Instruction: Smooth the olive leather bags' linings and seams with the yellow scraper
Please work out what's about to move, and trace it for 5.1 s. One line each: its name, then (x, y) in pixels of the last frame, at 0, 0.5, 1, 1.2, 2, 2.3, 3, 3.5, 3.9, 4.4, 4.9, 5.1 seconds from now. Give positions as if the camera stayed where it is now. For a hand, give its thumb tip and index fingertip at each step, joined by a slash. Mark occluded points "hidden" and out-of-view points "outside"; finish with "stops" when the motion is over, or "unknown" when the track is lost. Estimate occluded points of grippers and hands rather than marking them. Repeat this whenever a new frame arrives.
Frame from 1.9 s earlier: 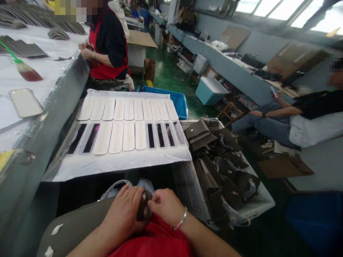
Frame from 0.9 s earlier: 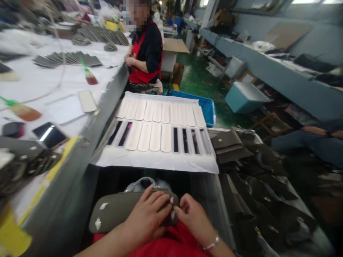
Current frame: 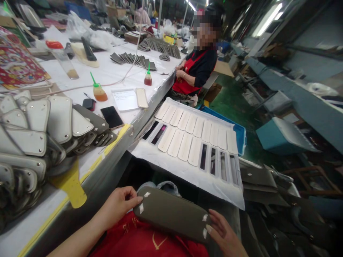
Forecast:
olive leather bag: (173, 213) (172, 215) (172, 213) (171, 215) (170, 211) (171, 210) (173, 213) (177, 216) (178, 217) (175, 219) (174, 219) (175, 222)
left hand: (142, 197)/(134, 204) (141, 194)/(133, 202) (141, 195)/(141, 186) (142, 196)/(146, 189) (140, 196)/(146, 187) (143, 195)/(148, 187) (158, 211)/(165, 186) (170, 232)/(175, 197) (170, 232)/(175, 200) (167, 231)/(173, 202) (170, 216)/(173, 201) (164, 218)/(174, 202)
right hand: (209, 223)/(209, 212) (207, 222)/(205, 212) (210, 221)/(207, 211) (203, 218)/(205, 201) (134, 218)/(145, 188) (149, 233)/(158, 189) (163, 228)/(168, 197) (186, 246)/(188, 201) (186, 252)/(184, 208) (175, 242)/(182, 204) (179, 223)/(182, 204) (181, 223)/(183, 206)

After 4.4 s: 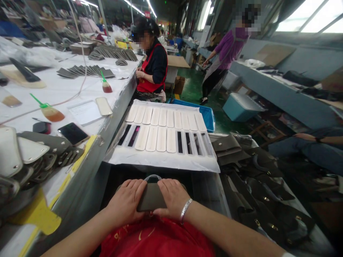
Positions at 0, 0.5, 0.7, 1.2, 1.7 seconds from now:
olive leather bag: (152, 197) (151, 198) (151, 199) (138, 199) (146, 203)
left hand: (146, 209)/(148, 184) (146, 197)/(148, 184) (140, 200)/(147, 183) (127, 172)/(130, 165) (101, 173)/(111, 166)
right hand: (154, 214)/(157, 184) (155, 199)/(157, 183) (156, 198)/(157, 184) (131, 179)/(136, 166) (132, 160)/(138, 152)

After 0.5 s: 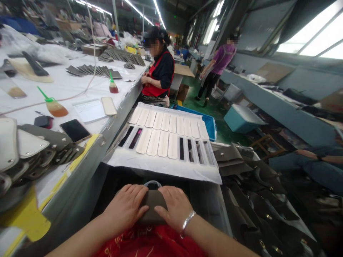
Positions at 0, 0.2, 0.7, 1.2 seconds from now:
olive leather bag: (152, 206) (152, 208) (139, 207) (148, 213)
left hand: (147, 205)/(149, 191) (141, 208)/(149, 190) (129, 176)/(133, 168) (104, 175)/(113, 169)
right hand: (156, 208)/(158, 190) (158, 207)/(159, 192) (133, 184)/(139, 170) (137, 164)/(142, 156)

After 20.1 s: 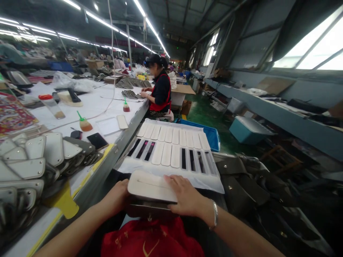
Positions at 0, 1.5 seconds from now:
white oblong lining panel: (154, 187) (148, 194)
left hand: (135, 193)/(135, 190) (141, 205)/(146, 197)
right hand: (171, 206)/(166, 176) (162, 211)/(152, 194)

